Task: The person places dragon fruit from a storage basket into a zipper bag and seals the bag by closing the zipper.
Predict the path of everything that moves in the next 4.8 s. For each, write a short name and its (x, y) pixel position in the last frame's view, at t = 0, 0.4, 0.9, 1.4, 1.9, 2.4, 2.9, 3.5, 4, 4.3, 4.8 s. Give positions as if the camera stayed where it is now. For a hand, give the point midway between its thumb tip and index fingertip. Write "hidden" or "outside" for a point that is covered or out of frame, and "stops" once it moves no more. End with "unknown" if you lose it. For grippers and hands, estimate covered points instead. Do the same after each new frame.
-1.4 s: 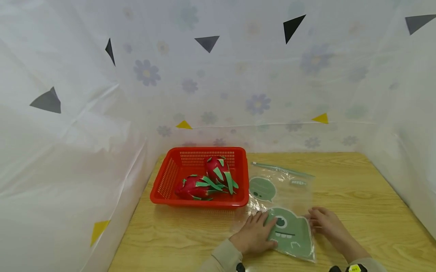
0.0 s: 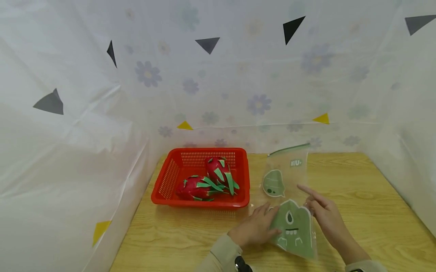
clear zipper bag with green monster print: (287, 202) (286, 205) (285, 215) (286, 215) (285, 218) (287, 218) (291, 225) (292, 226) (293, 226) (292, 222) (290, 213)
left hand: (284, 218) (283, 198) (276, 179) (275, 185) (279, 194) (287, 200) (297, 217) (297, 219) (294, 213) (288, 202) (274, 189)
right hand: (305, 191) (304, 202) (306, 214) (308, 219) (308, 213) (295, 207) (291, 206) (295, 212) (290, 208) (303, 204) (326, 192)

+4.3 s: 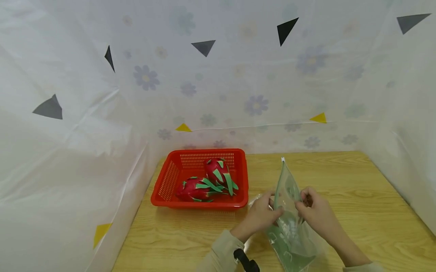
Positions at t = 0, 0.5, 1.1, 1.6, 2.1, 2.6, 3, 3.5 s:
clear zipper bag with green monster print: (290, 221) (288, 211) (285, 204) (285, 212) stops
left hand: (286, 201) (272, 188) (261, 187) (268, 195) (271, 194) (267, 193) (243, 176) (217, 165)
right hand: (300, 203) (323, 190) (332, 181) (311, 186) stops

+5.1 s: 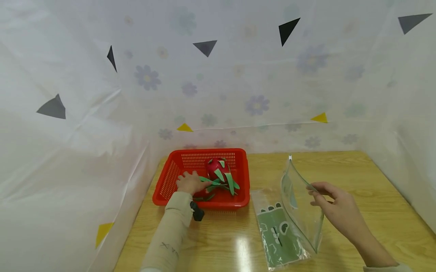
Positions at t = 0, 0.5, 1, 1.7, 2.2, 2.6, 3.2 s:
red dragon fruit with green leaves: (197, 188) (198, 188) (199, 187) (189, 180) (182, 171) (198, 185) (203, 186)
left hand: (204, 179) (197, 186) (199, 185) (188, 179) (187, 172) (199, 185) (205, 182)

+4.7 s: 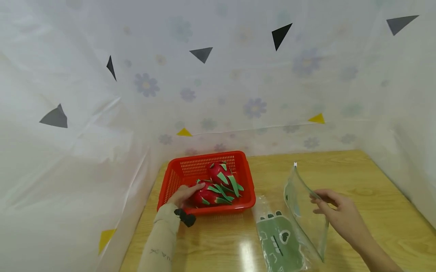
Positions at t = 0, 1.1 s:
red dragon fruit with green leaves: (206, 193) (201, 161)
left hand: (203, 188) (199, 154)

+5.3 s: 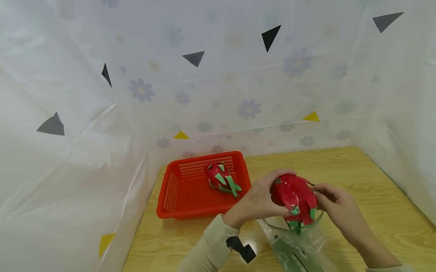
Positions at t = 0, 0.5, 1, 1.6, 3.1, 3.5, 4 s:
clear zipper bag with green monster print: (296, 237) (296, 236) (296, 234) (289, 232) (283, 212) (281, 197) (282, 192)
red dragon fruit with green leaves: (294, 199) (290, 195) (294, 206) (288, 205) (277, 203) stops
left hand: (298, 192) (293, 190) (296, 198) (293, 195) (281, 191) (282, 175) (281, 168)
right hand: (312, 190) (306, 194) (310, 191) (311, 191) (313, 191) (320, 169) (317, 169)

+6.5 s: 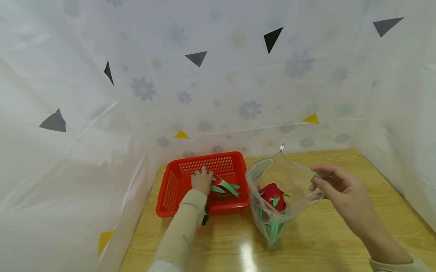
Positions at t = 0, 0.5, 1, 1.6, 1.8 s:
left hand: (211, 179) (209, 186) (218, 190) (217, 184) (216, 181)

